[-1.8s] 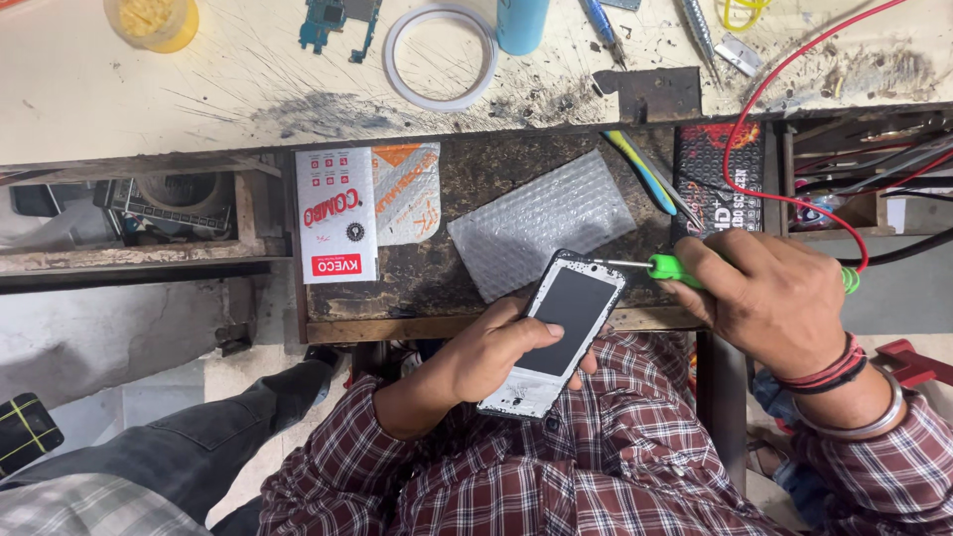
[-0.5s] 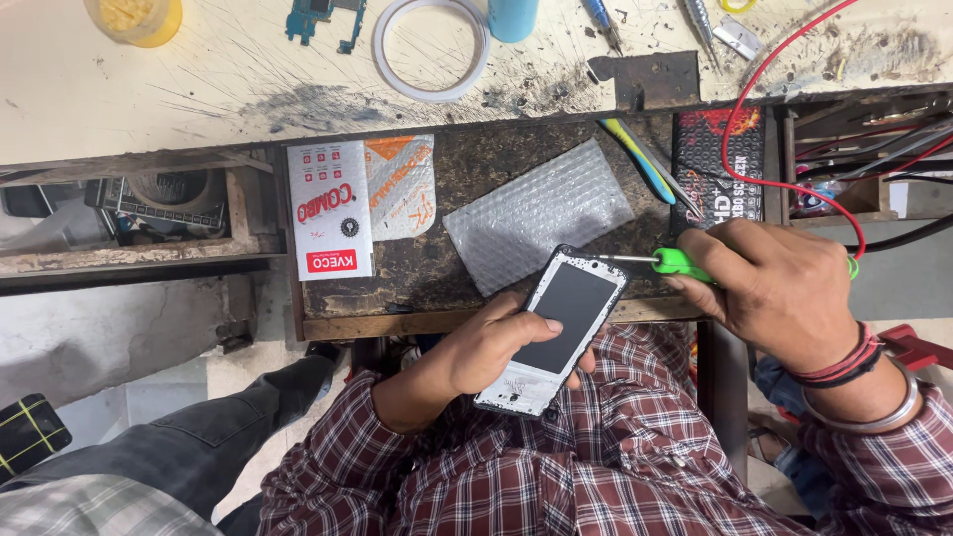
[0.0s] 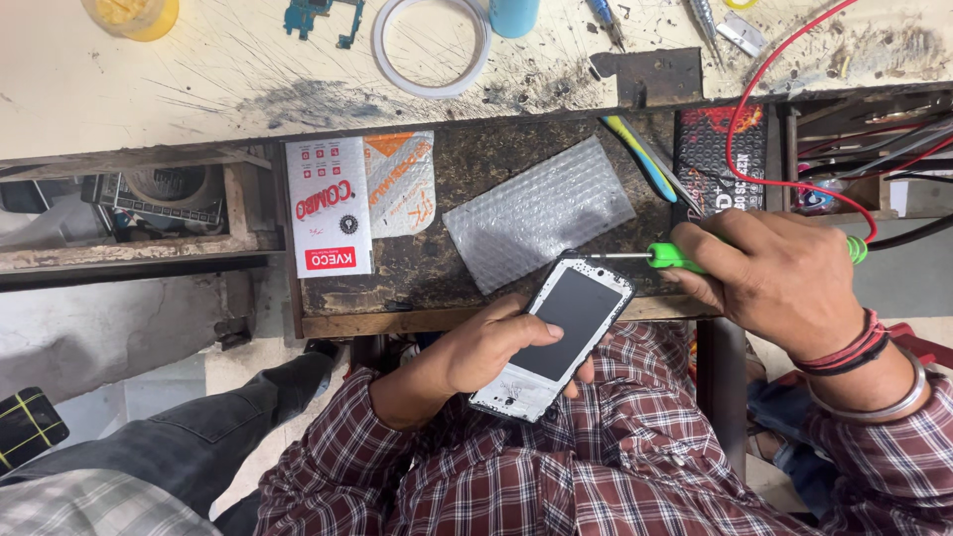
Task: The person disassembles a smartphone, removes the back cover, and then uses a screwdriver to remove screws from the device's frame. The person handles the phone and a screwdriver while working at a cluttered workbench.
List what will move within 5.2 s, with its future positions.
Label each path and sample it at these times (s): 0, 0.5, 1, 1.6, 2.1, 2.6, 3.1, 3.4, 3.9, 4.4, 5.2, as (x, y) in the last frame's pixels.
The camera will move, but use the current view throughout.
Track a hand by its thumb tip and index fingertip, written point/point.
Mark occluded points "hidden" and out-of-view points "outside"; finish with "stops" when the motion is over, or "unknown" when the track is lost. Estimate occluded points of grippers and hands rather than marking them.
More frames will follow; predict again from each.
smartphone frame with black center panel: (555, 337) (555, 337) (554, 336) (550, 335) (561, 339) (585, 292) (577, 184) (532, 148) (505, 151) (509, 156) (517, 161)
green-handled corded screwdriver tool: (715, 255) (713, 253) (715, 246) (711, 243) (661, 251) (702, 208) (744, 183) (744, 230) (699, 247) (697, 238) (685, 225)
left hand: (552, 330)/(595, 332) (551, 329)/(594, 335) (552, 330)/(590, 333) (545, 332)/(585, 338) (568, 337)/(580, 357) (491, 230)/(568, 240) (603, 228)/(612, 203) (556, 193)/(561, 171) (529, 187)/(534, 169) (532, 192)/(538, 172) (541, 197)/(547, 177)
right hand: (672, 271)/(684, 237) (672, 275)/(684, 236) (663, 269)/(682, 231) (662, 266)/(678, 230) (636, 298)/(633, 236) (646, 271)/(659, 240) (677, 206)/(705, 179) (724, 242)/(722, 205) (671, 251)/(692, 217) (670, 245)/(692, 212) (658, 231)/(680, 196)

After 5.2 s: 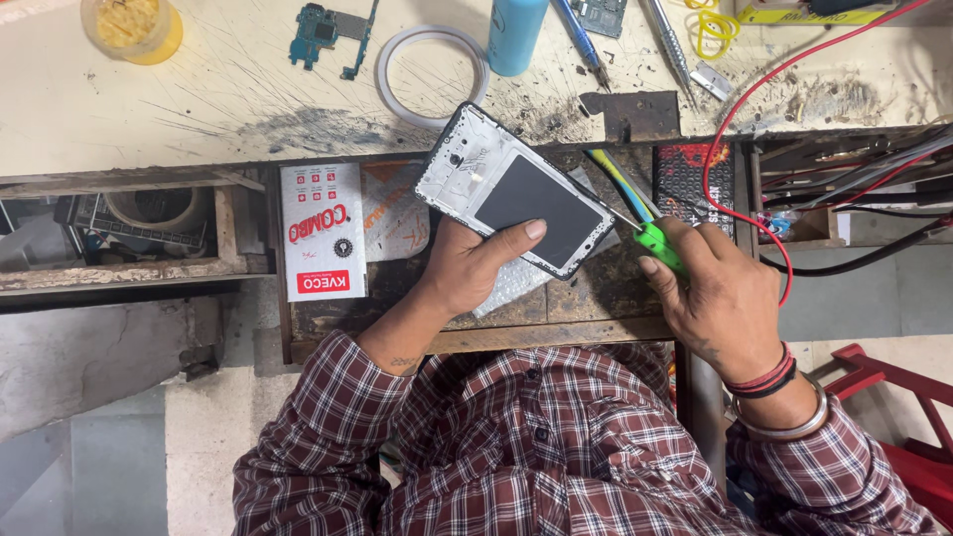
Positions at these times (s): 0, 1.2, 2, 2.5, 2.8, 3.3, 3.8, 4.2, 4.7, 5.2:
smartphone frame with black center panel: (514, 192) (526, 194) (529, 192) (531, 192) (530, 192) (534, 196) (538, 199) stops
green-handled corded screwdriver tool: (667, 253) (661, 237) (651, 226) (645, 215) (643, 212) (640, 210) (640, 207) stops
left hand: (537, 226)/(541, 208) (551, 230)/(553, 208) (554, 229)/(557, 207) (555, 229)/(559, 208) (554, 228)/(557, 207) (558, 231)/(562, 208) (561, 235)/(563, 215) (563, 238)/(565, 214) stops
right hand: (643, 258)/(661, 226) (636, 246)/(653, 206) (624, 234)/(643, 190) (617, 224)/(638, 181) (613, 220)/(635, 177) (613, 216)/(630, 176) (611, 216)/(629, 173) (609, 212)/(628, 167) stops

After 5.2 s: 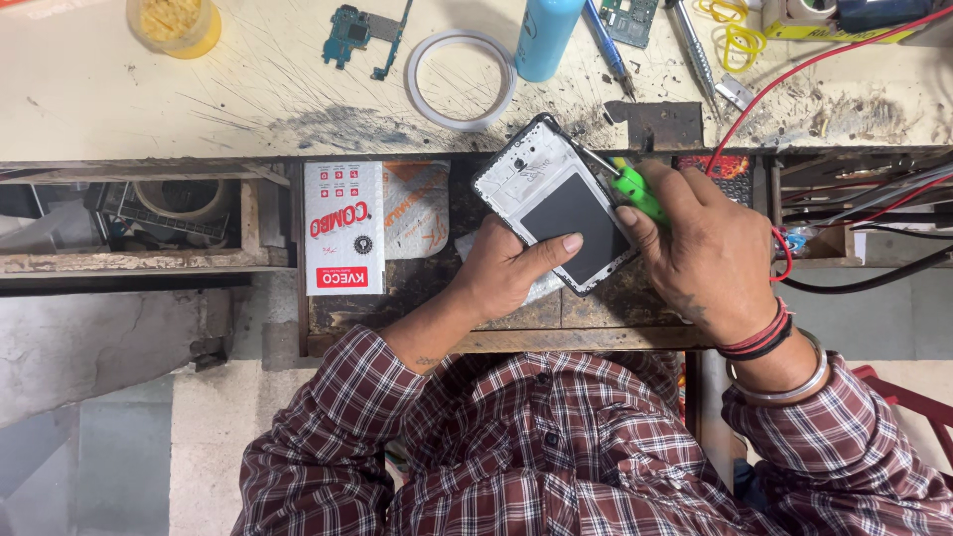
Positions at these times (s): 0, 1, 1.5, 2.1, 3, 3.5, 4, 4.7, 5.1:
smartphone frame with black center panel: (554, 204) (554, 206) (557, 213) (554, 233) (568, 255) (536, 238) (530, 254) stops
green-handled corded screwdriver tool: (652, 204) (648, 202) (647, 196) (693, 174) (668, 209) (749, 241) (696, 227) stops
left hand: (575, 242)/(582, 222) (574, 243)/(580, 225) (572, 246)/(579, 230) (560, 271)/(577, 228) (559, 237)/(584, 217) (520, 194)/(584, 184) (508, 183)/(583, 185) (510, 189)/(588, 176) (513, 189)/(591, 182)
right hand: (619, 211)/(642, 167) (622, 210)/(640, 168) (621, 205)/(638, 164) (671, 183)/(693, 147) (613, 216)/(639, 179) (726, 238)/(718, 207) (654, 231)/(674, 202) stops

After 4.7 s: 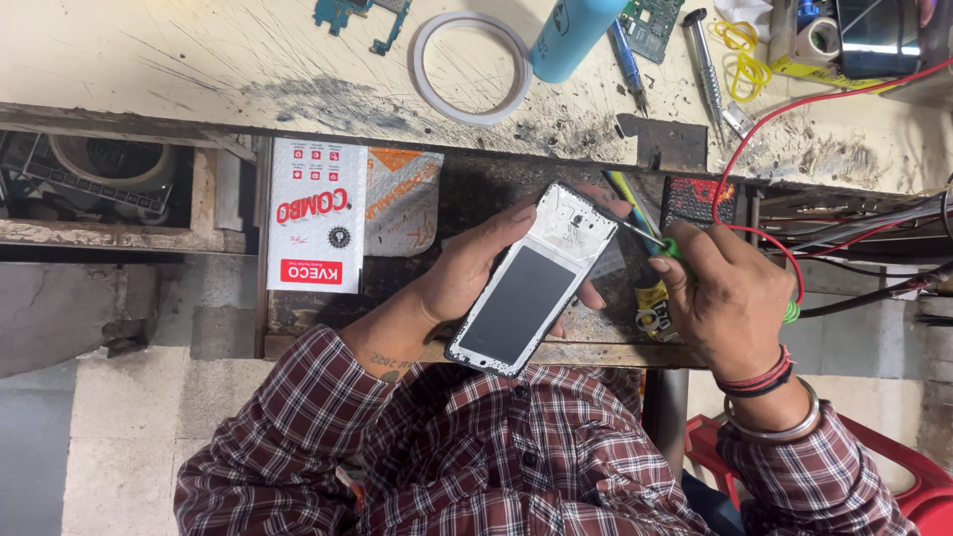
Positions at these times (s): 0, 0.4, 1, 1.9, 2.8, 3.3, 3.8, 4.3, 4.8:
green-handled corded screwdriver tool: (691, 261) (689, 259) (685, 254) (677, 250) (672, 245) (668, 252) (660, 250) (659, 256) (652, 252)
right hand: (653, 258)/(673, 230) (648, 254)/(669, 230) (644, 253)/(664, 230) (635, 246)/(653, 221) (632, 242)/(650, 216) (630, 250)/(647, 223) (620, 247)/(636, 225) (608, 252)/(622, 221) (605, 247)/(619, 219)

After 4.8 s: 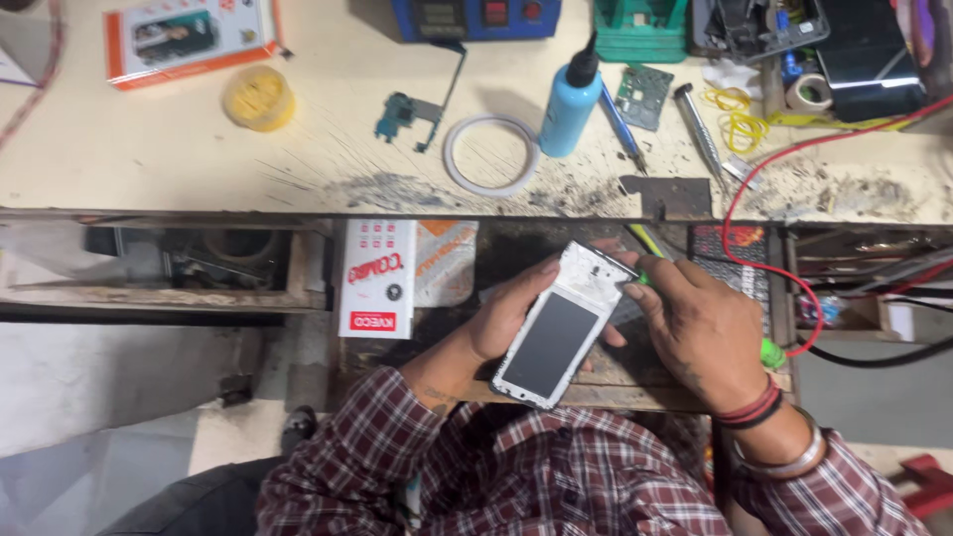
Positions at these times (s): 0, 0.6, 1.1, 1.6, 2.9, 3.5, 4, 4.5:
smartphone frame with black center panel: (561, 326) (569, 316) (572, 310) (568, 312) (573, 297) (567, 304) (552, 324) (558, 320)
green-handled corded screwdriver tool: (673, 293) (693, 294) (703, 298) (753, 266) hidden (757, 266) (709, 320) (717, 316)
left hand: (553, 257)/(617, 246) (562, 253)/(618, 235) (565, 247)/(617, 235) (563, 248)/(619, 234) (567, 238)/(609, 238) (563, 236)/(619, 215) (546, 254)/(604, 233) (546, 255)/(614, 236)
right hand: (627, 291)/(639, 265) (657, 290)/(667, 266) (667, 279)/(685, 264) (733, 273)/(747, 261) unknown

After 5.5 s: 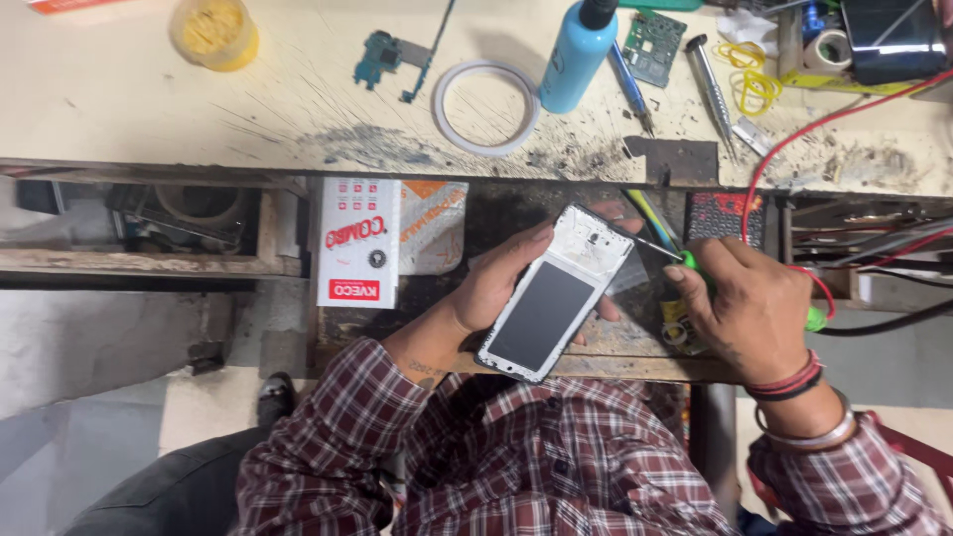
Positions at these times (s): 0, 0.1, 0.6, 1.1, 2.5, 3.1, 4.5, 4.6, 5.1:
green-handled corded screwdriver tool: (715, 272) (711, 272) (708, 269) (704, 264) (681, 273) (680, 270) (670, 274) stops
right hand: (668, 267)/(697, 263) (664, 269)/(694, 259) (660, 264)/(686, 255) (656, 261)/(681, 247) (630, 264)/(658, 256) (634, 256)/(662, 256) (622, 260)/(648, 257) (623, 260)/(647, 256) (615, 261)/(643, 261)

